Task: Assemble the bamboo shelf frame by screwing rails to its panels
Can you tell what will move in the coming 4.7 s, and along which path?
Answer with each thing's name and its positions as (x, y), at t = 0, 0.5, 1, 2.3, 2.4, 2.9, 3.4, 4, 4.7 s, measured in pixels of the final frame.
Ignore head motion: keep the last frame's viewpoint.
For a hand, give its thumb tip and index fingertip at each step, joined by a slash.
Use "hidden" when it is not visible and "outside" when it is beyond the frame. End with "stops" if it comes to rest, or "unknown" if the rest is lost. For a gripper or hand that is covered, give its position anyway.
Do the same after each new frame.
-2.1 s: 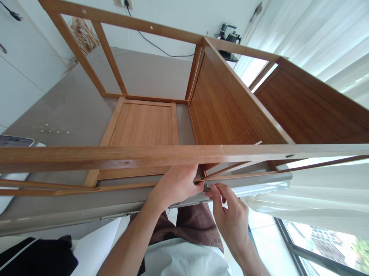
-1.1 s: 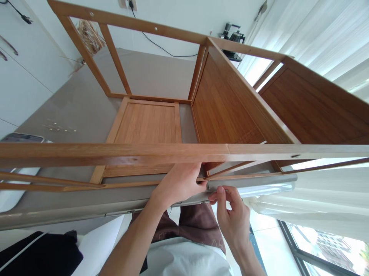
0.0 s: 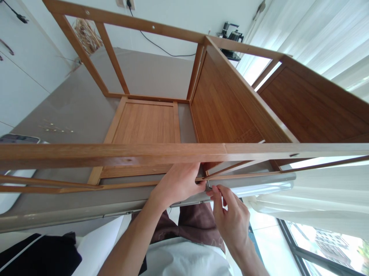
right hand: (215, 191)/(213, 196) (215, 188)/(210, 191) (218, 189)/(214, 190) (217, 189)/(214, 191) (217, 189)/(214, 191) (221, 182)/(217, 190) (219, 182)/(217, 189) (218, 181)/(216, 194) (219, 184)/(220, 189)

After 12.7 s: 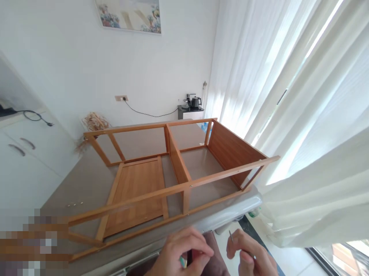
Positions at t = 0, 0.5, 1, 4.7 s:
small metal hex key: (231, 237) (258, 211) (237, 201) hidden
small metal screw: hidden (253, 210) (232, 203) hidden
right hand: (246, 256)/(234, 249) (265, 217)/(259, 217) (246, 210)/(238, 206) (251, 200)/(249, 194)

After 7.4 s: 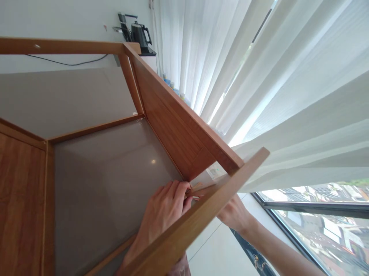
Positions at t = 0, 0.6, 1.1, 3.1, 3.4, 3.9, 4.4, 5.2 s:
right hand: (206, 198)/(197, 195) (207, 204)/(198, 202) (211, 203)/(204, 203) (209, 196)/(210, 194) (204, 198)/(198, 199) (205, 197)/(201, 200) (209, 203)/(204, 201) (204, 205)/(200, 203)

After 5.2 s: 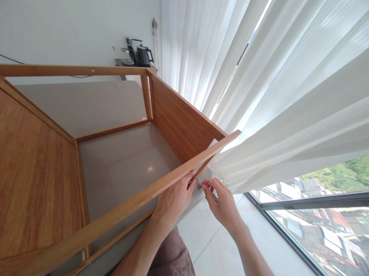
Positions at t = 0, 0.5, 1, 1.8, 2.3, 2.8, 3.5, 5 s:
left hand: (193, 181)/(195, 176) (190, 180)/(189, 169) stops
right hand: (205, 186)/(202, 187) (206, 187)/(202, 187) (205, 187)/(201, 185) (204, 183)/(203, 182) (205, 182)/(204, 185) (208, 179)/(207, 181) (208, 185)/(208, 184) (207, 182)/(211, 177)

